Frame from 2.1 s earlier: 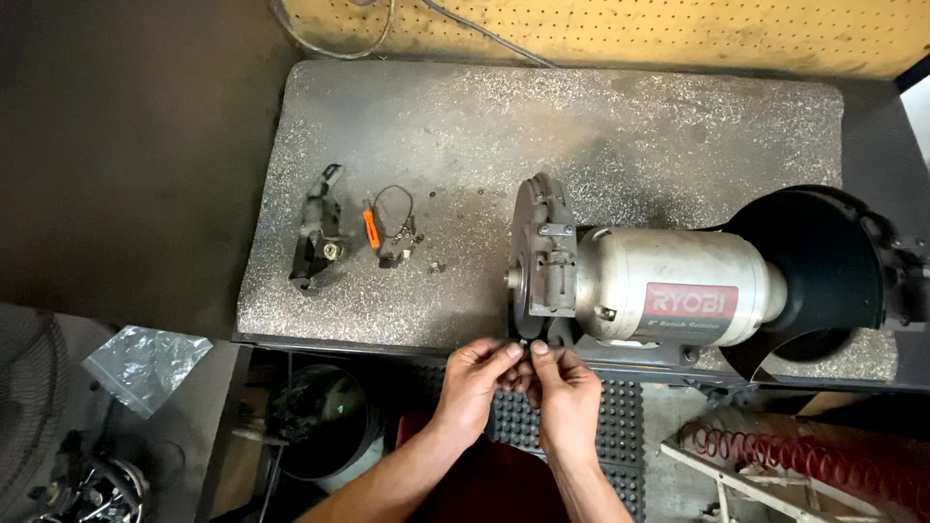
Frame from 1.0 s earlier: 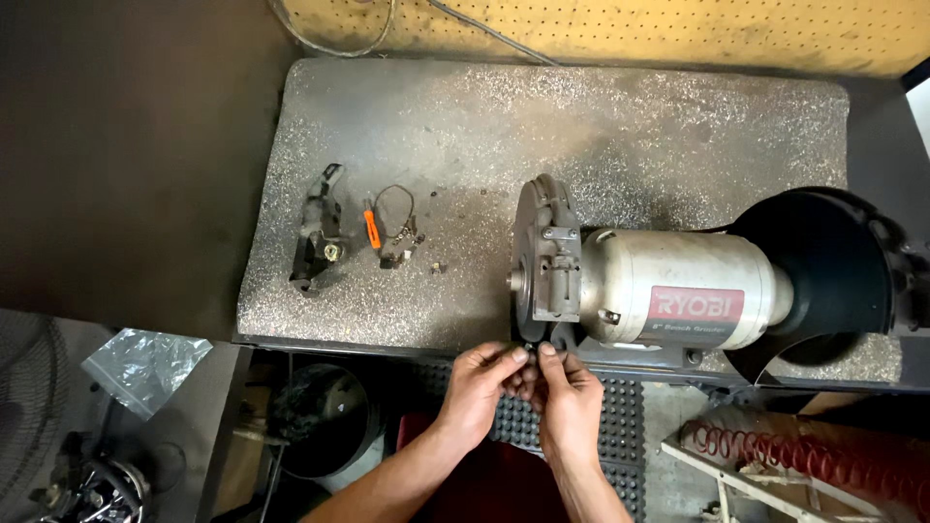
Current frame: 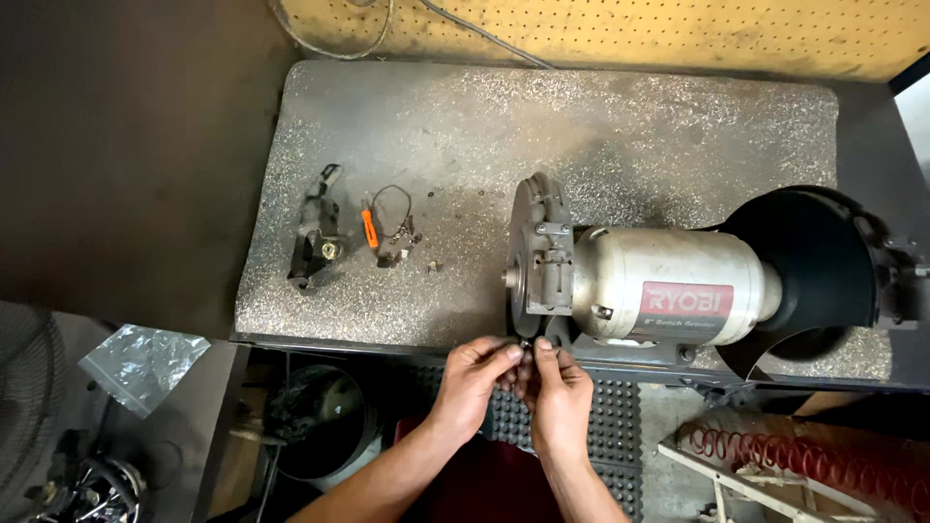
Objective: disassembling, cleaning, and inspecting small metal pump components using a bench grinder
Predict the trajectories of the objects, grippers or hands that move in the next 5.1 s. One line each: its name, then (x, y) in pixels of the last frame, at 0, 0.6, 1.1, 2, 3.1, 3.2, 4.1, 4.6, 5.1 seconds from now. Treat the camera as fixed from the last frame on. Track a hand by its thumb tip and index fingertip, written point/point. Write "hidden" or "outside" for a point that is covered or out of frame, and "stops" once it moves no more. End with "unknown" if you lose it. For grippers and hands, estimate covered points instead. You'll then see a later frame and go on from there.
short metal bolt with shiny head: (526, 344) (527, 342) (531, 344) (534, 338) (535, 338) (532, 337) (533, 338) (491, 359) (352, 373)
left hand: (520, 351)/(526, 353) (520, 344)/(516, 357) (525, 354)/(525, 350) (528, 345)/(515, 356) (529, 345)/(519, 355) (525, 344)/(518, 355) (528, 346)/(517, 355) (483, 368)/(480, 348) (335, 383)/(337, 372)
right hand: (542, 341)/(538, 374) (540, 341)/(528, 360) (538, 352)/(532, 361) (541, 347)/(536, 354) (540, 346)/(535, 356) (538, 347)/(531, 356) (539, 347)/(534, 354) (504, 371)/(494, 368) (366, 372)/(352, 379)

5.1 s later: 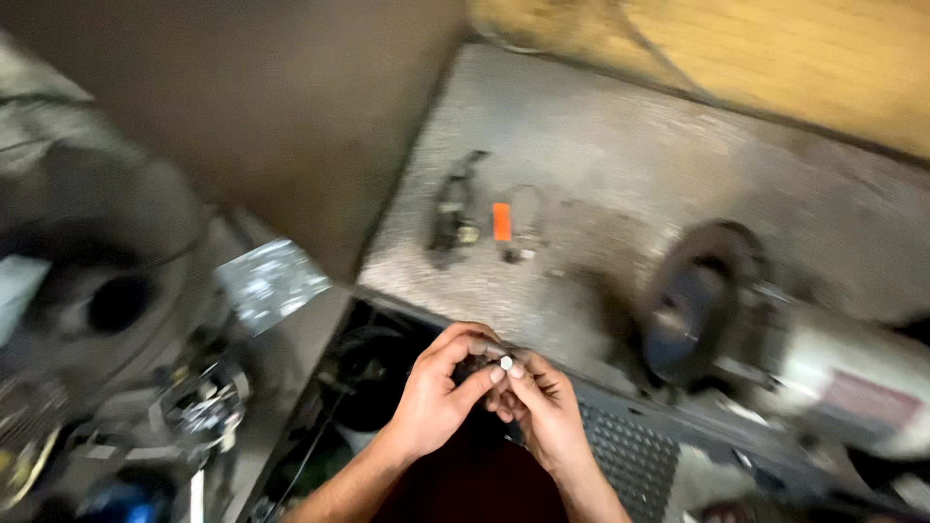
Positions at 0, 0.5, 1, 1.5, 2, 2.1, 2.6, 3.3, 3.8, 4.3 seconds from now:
short metal bolt with shiny head: (506, 363) (183, 414) hidden hidden hidden hidden hidden hidden hidden hidden
long thin metal screw: hidden hidden hidden hidden hidden (499, 240) (498, 320) (668, 409) (667, 396) (657, 381)
left hand: (499, 370)/(500, 360) (211, 404)/(205, 395) (206, 414)/(184, 412) (196, 405)/(188, 409) (276, 365)/(272, 366) (308, 350)/(299, 354) (488, 333)/(476, 328) (673, 411)/(673, 403) (662, 401)/(657, 397) (653, 387)/(648, 389)
right hand: (511, 365)/(493, 367) (365, 379)/(356, 379) (450, 307)/(450, 305) (494, 223)/(504, 226) (501, 250)/(508, 251) (494, 245)/(497, 240) (515, 332)/(512, 322) (667, 426)/(666, 415) (671, 409)/(665, 415) (667, 394)/(659, 397)

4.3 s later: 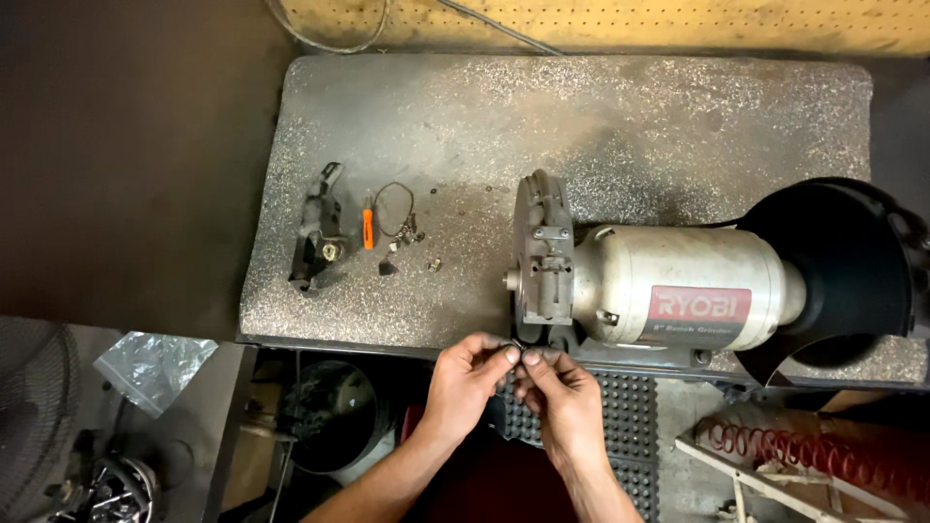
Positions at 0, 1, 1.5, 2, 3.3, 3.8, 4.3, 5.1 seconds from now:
long thin metal screw: (519, 346) (384, 406) (304, 407) hidden (342, 258) (366, 245) (401, 245) (366, 270)
left hand: (515, 354)/(514, 356) (374, 407)/(375, 403) (250, 458)/(247, 438) (202, 439)/(214, 419) (225, 420)/(243, 403) (260, 413)/(274, 399) (263, 417)/(276, 403) (347, 272)/(356, 264)
right hand: (529, 357)/(524, 361) (393, 407)/(395, 415) (299, 427)/(298, 419) (404, 252)/(408, 247) (341, 260)/(341, 257) (369, 247)/(374, 243) (402, 248)/(405, 245) (375, 278)/(377, 267)

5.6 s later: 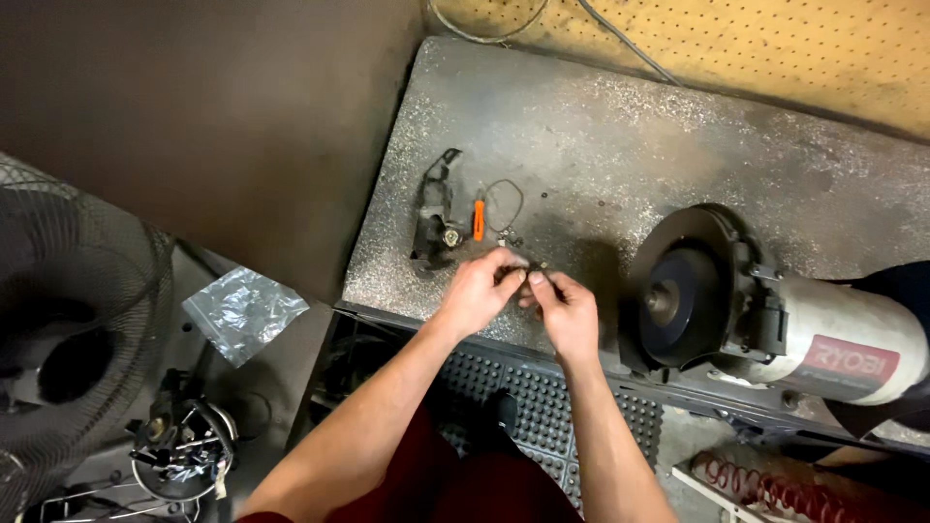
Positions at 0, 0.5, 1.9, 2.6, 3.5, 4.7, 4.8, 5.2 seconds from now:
long thin metal screw: (529, 269) (538, 280) (587, 347) (652, 366) (663, 371) (662, 364) stops
left hand: (523, 273)/(526, 267) (530, 281)/(532, 274) (581, 350)/(577, 347) (645, 366)/(641, 368) (661, 379)/(658, 381) (659, 373)/(653, 381) stops
right hand: (534, 276)/(526, 286) (538, 286)/(534, 289) (595, 356)/(590, 345) (658, 381)/(652, 386) (670, 391)/(668, 399) (667, 389)/(660, 402) (664, 387)/(655, 400) (658, 387)/(656, 390)

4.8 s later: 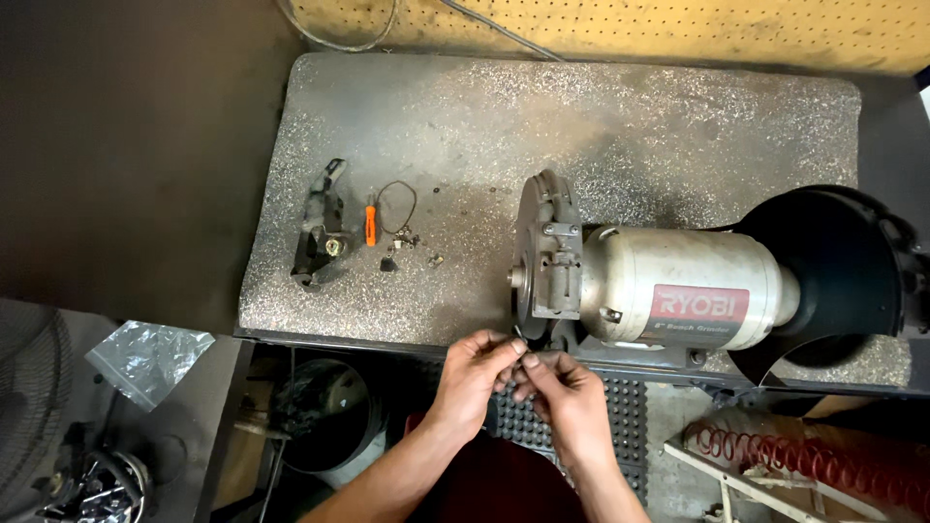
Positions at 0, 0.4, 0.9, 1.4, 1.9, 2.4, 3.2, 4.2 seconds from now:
right hand: (526, 359)/(521, 374) (526, 360)/(526, 364) (531, 364)/(535, 366) (537, 363)/(537, 363) (531, 353)/(526, 356) (533, 364)/(533, 364) stops

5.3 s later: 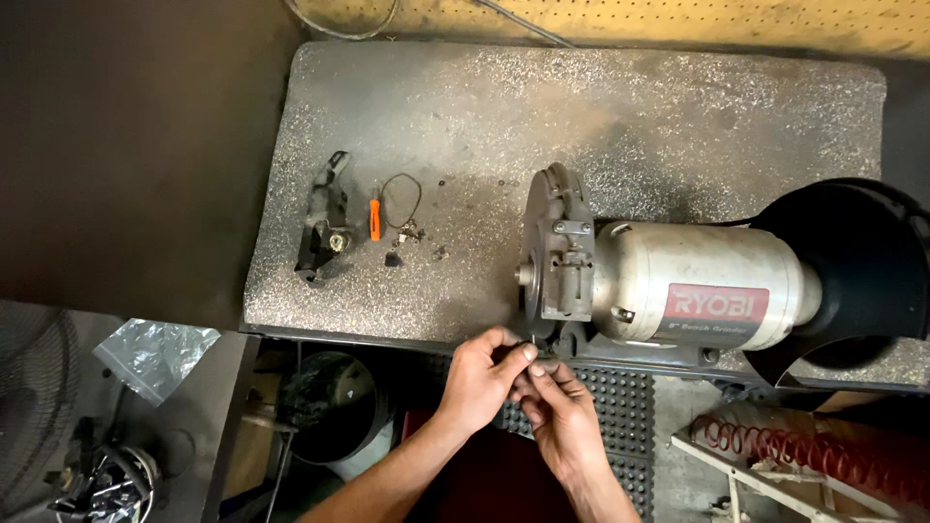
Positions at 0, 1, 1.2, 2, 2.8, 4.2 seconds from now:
left hand: (534, 350)/(525, 360) (521, 337)/(520, 344) (525, 338)/(522, 341) stops
right hand: (533, 372)/(534, 375) (535, 355)/(530, 356) (536, 353)/(530, 354) (540, 356)/(533, 358) (537, 360)/(541, 359) (536, 357)/(532, 360)

